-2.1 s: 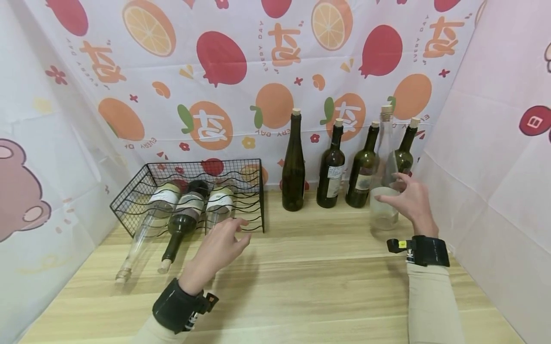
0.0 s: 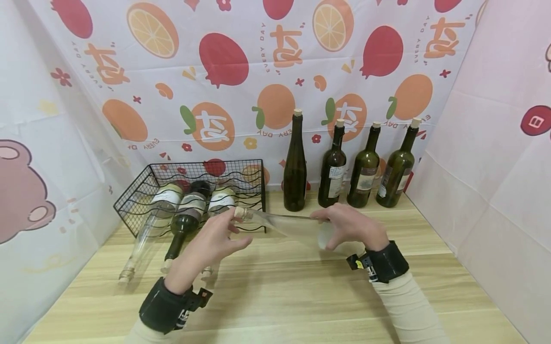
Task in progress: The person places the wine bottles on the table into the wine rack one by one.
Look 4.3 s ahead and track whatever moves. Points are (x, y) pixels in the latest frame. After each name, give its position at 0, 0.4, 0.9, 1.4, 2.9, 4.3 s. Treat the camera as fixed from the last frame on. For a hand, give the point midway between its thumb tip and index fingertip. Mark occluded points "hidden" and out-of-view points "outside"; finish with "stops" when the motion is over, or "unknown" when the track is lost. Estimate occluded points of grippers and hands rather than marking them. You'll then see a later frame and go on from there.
clear glass wine bottle with white label: (300, 229) (298, 237) (293, 245) (288, 250) (282, 250) (251, 246)
left hand: (234, 229) (233, 227) (241, 241) (252, 252) (256, 260) (207, 260)
right hand: (305, 235) (302, 240) (301, 242) (298, 246) (286, 250) (301, 233)

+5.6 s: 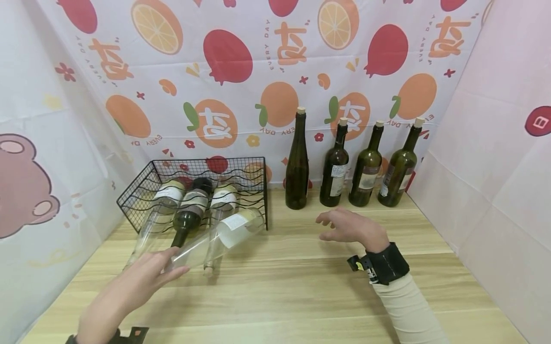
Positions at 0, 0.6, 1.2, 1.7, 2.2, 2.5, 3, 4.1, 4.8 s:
clear glass wine bottle with white label: (216, 240) (218, 234) (226, 226) (231, 217) (234, 213) (235, 214) (240, 211) (249, 212) (250, 210)
left hand: (170, 262) (179, 259) (193, 257) (205, 244) (210, 238) (213, 239) (212, 228) (230, 230) (234, 235)

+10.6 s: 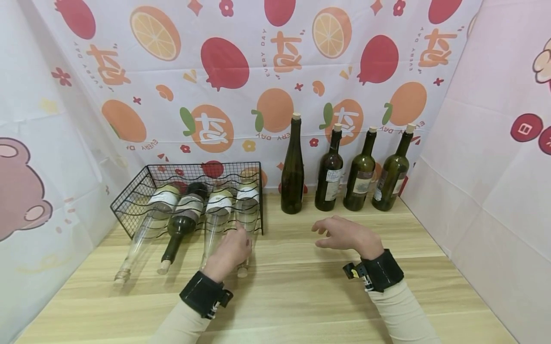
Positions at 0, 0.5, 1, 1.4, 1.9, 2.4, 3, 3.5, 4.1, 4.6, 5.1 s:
left hand: (227, 231) (227, 230) (230, 229) (232, 231) (233, 230) (230, 234) (248, 241) (249, 239) (246, 235) stops
right hand: (299, 240) (299, 240) (299, 240) (299, 240) (299, 240) (299, 235) (284, 203) (282, 187) (277, 178) (277, 180) (283, 192)

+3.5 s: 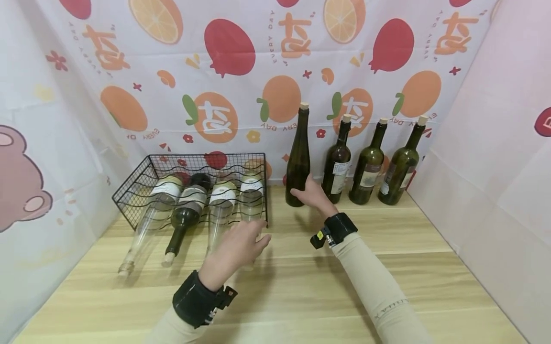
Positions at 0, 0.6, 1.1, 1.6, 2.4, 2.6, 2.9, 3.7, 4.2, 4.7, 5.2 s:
tall tapered dark green wine bottle: (299, 164) (297, 162) (298, 164) (301, 172) (310, 199) (307, 204) (303, 209) (299, 219) (293, 227) (290, 231) (290, 233)
left hand: (254, 234) (252, 229) (250, 228) (250, 228) (256, 233) (258, 233) (260, 234) (259, 232) (262, 225) (261, 237) (260, 244)
right hand: (287, 181) (282, 171) (282, 173) (289, 186) (306, 205) (305, 210) (303, 212) (299, 220) (292, 227) (287, 231) (288, 232)

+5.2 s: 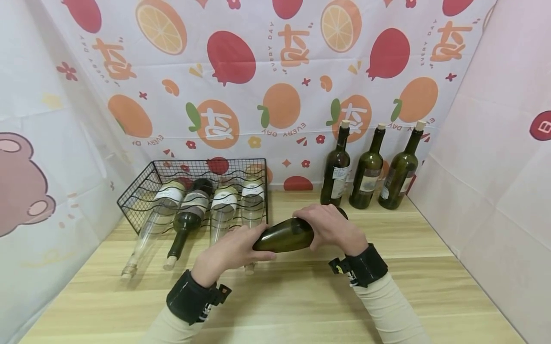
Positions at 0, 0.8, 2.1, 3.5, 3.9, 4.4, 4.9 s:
tall tapered dark green wine bottle: (288, 235) (285, 229) (261, 210) (206, 188) (178, 184) (159, 181) (151, 187)
left hand: (260, 247) (252, 240) (224, 222) (173, 206) (146, 201) (126, 198) (119, 203)
right hand: (287, 236) (283, 231) (307, 224) (301, 232) stops

